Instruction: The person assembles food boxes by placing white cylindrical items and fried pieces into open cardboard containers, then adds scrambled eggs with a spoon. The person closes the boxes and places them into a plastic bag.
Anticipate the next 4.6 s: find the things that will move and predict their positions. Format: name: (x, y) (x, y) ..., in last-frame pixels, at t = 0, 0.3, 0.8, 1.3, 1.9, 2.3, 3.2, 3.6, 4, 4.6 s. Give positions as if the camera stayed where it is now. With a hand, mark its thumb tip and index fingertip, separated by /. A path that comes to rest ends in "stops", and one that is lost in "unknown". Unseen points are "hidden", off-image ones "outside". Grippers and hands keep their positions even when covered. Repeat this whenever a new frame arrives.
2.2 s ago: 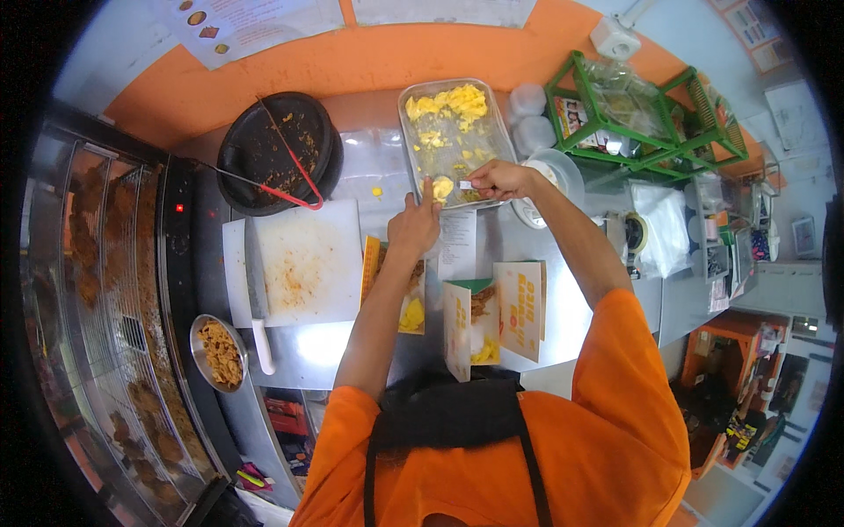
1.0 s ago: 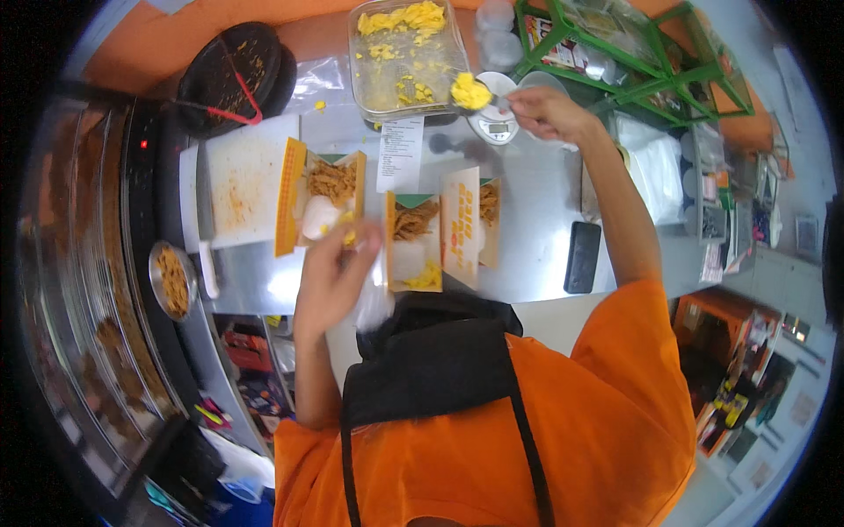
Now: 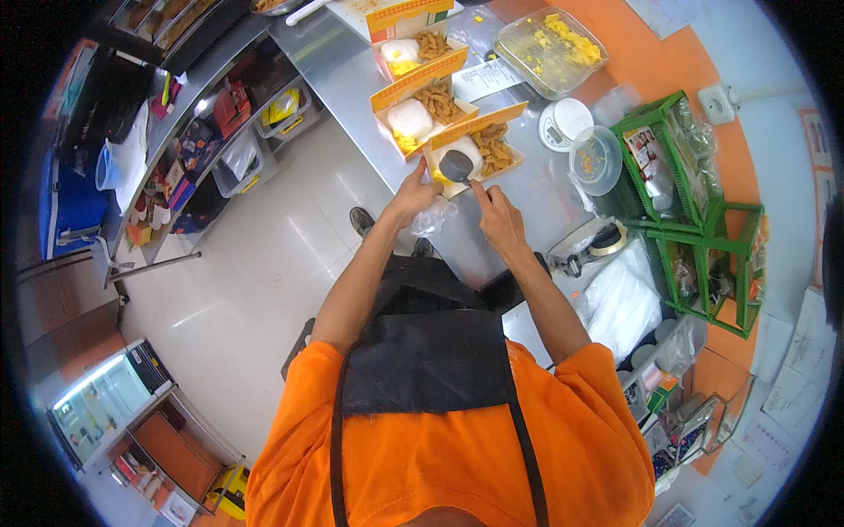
metal serving spoon: (460, 170) (465, 173) (472, 175) (475, 193) (543, 61) (531, 59) stops
crumpled clear plastic: (433, 217) (432, 218) (430, 223) (416, 227) (368, 182) (317, 110) (503, 235) (415, 236) (346, 250) (338, 257)
left hand: (440, 188)/(425, 157) (442, 189)/(426, 156) (445, 192)/(424, 159) (445, 202)/(429, 173) (355, 177)/(370, 166) (303, 109)/(319, 91) (504, 210)/(516, 220) (405, 216)/(421, 213) (336, 240)/(344, 230) (327, 249)/(334, 240)
right hand: (489, 206)/(476, 183) (497, 207)/(482, 185) (498, 215)/(483, 190) (499, 238)/(492, 206) (557, 94)/(560, 83) (552, 171)/(555, 172) (697, 181)/(709, 188) (680, 179)/(692, 183) (689, 151)/(703, 157) (712, 154)/(724, 163)

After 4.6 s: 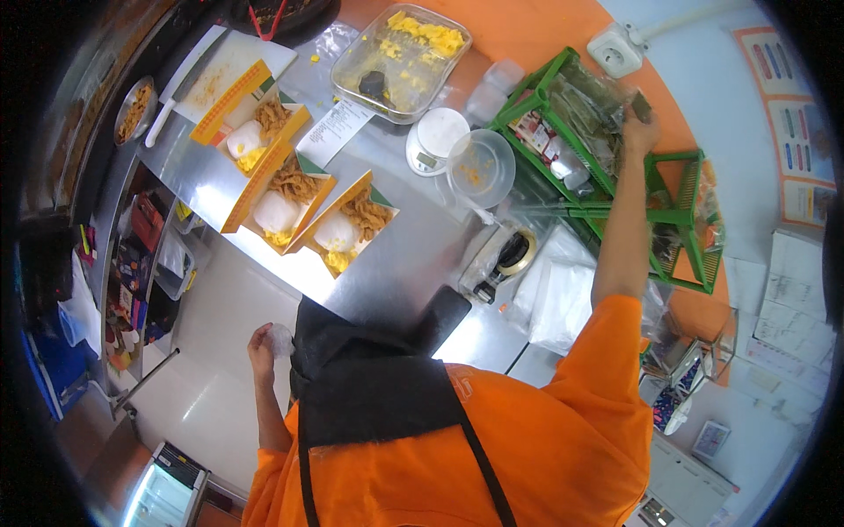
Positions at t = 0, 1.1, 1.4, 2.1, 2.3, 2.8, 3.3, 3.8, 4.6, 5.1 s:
orange cardboard food box: (281, 202) (281, 202) (281, 202) (280, 195) (282, 191) (259, 209) stops
crumpled clear plastic: (280, 340) (266, 285) (262, 260) (251, 249) (227, 247) (287, 201) (341, 167) (336, 165) (273, 196) (234, 218)
green sauce packet: (638, 105) (312, 232) (328, 269) (257, 224) (259, 227) hidden hidden hidden (255, 214) (255, 214)
green sauce packet: (641, 108) (325, 229) (353, 264) (292, 247) (279, 244) (283, 238) (360, 249) (430, 219) (429, 212) (248, 125)
left hand: (268, 338)/(270, 326) (304, 228)/(300, 228) (269, 245)/(264, 238) (245, 220)/(250, 210) (221, 222)/(234, 206) (347, 130)/(374, 116) (339, 160)/(379, 150) (334, 154)/(379, 151) (353, 149)/(392, 136) (231, 171)/(229, 168)
right hand: (626, 103)/(643, 107) (337, 238)/(333, 233) (362, 252)/(341, 250) (277, 225)/(277, 218) (283, 236)/(279, 233) (300, 241)/(283, 224) (358, 255)/(349, 230) (411, 230)/(431, 216) (427, 229)/(436, 209) (257, 124)/(253, 123)

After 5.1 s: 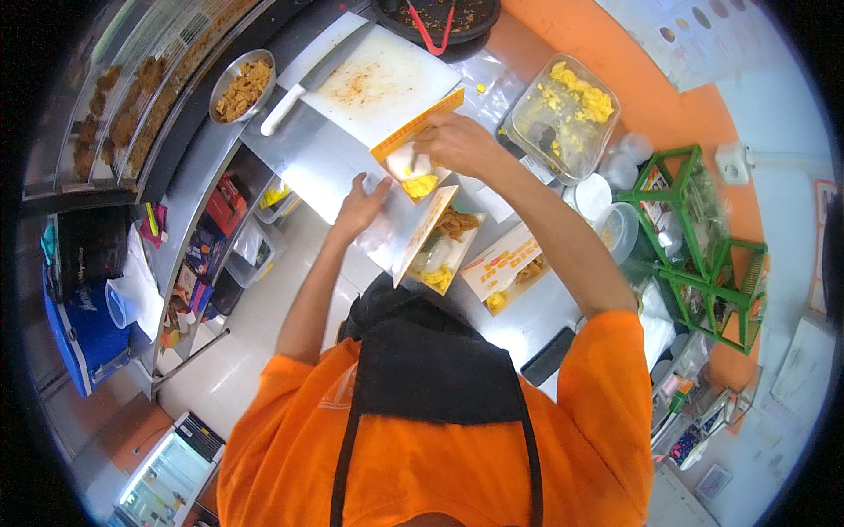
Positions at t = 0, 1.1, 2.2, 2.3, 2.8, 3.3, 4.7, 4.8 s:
crumpled clear plastic: (377, 237) (372, 225) (370, 222) (369, 222) (340, 248) (318, 269) (548, 392) (528, 384)
green sauce packet: (419, 148) (382, 169) (384, 160) (386, 153) hidden hidden hidden hidden
orange sauce packet: hidden hidden hidden hidden hidden hidden (582, 363) (562, 354)
left hand: (383, 188)/(370, 180) (379, 186)/(380, 170) (376, 186)/(369, 171) (376, 187)/(370, 173) (365, 206)/(370, 189) (309, 255)/(307, 246) (586, 365)/(577, 356) (561, 356)/(551, 348)
right hand: (433, 150)/(425, 146) (392, 166)/(383, 160) (388, 174)/(389, 172) (388, 174)/(388, 171) (453, 184)/(454, 172) (730, 326)/(725, 320) (590, 356)/(587, 353) (573, 348)/(570, 344)

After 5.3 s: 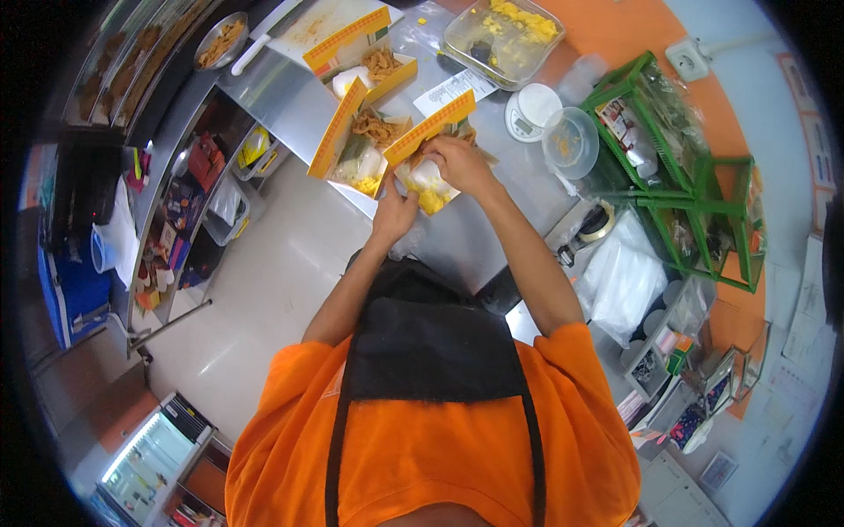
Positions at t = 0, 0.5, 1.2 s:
crumpled clear plastic: (409, 241) (412, 250) (417, 263)
left hand: (414, 190)/(388, 169) (399, 199)/(389, 176) (427, 235)/(430, 218)
right hand: (430, 155)/(428, 151) (455, 182)/(454, 162) (592, 279)/(597, 262)

